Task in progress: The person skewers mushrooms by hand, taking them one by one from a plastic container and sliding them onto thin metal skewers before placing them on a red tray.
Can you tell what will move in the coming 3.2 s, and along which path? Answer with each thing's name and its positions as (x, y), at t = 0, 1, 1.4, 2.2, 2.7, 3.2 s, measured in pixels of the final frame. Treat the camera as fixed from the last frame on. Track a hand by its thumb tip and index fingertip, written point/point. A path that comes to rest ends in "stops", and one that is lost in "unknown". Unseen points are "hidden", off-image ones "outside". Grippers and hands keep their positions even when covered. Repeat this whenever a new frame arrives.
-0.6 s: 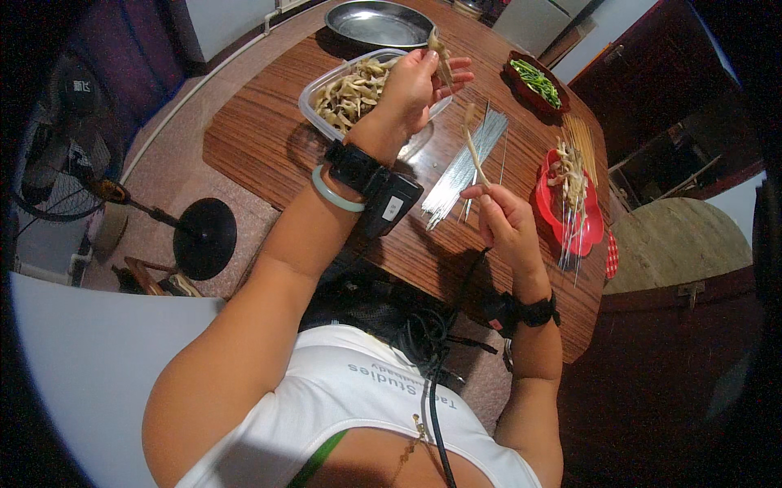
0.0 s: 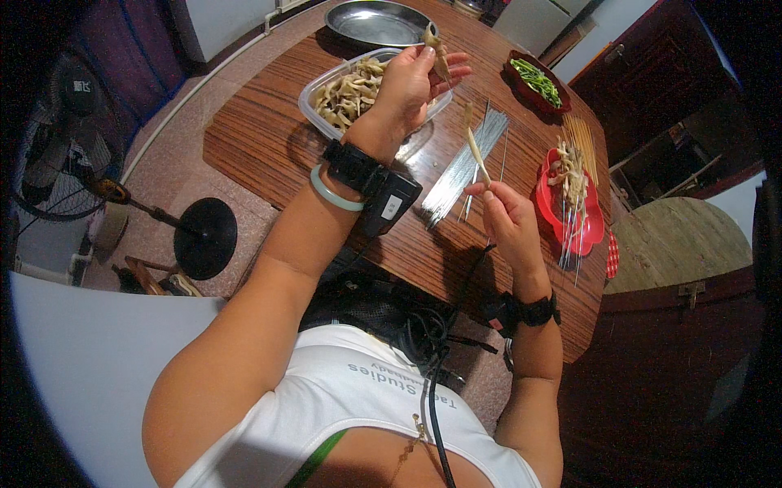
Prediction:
thin metal skewer with a pale mushroom strip: (483, 172) (485, 172) (487, 171) (490, 168) (484, 165) (466, 174)
brownish oyster mushroom piece: (436, 51) (456, 70) (467, 75) (473, 84) (472, 83) (464, 75)
left hand: (428, 47)/(445, 50) (450, 63)/(467, 66) (460, 68)/(477, 76) (466, 72)/(482, 86) (470, 71)/(480, 89) (465, 65)/(466, 85)
right hand: (489, 195)/(471, 196) (487, 188)/(469, 187) (488, 188)/(472, 186) (489, 187)/(479, 178) (482, 189)/(470, 177) (461, 203)/(449, 192)

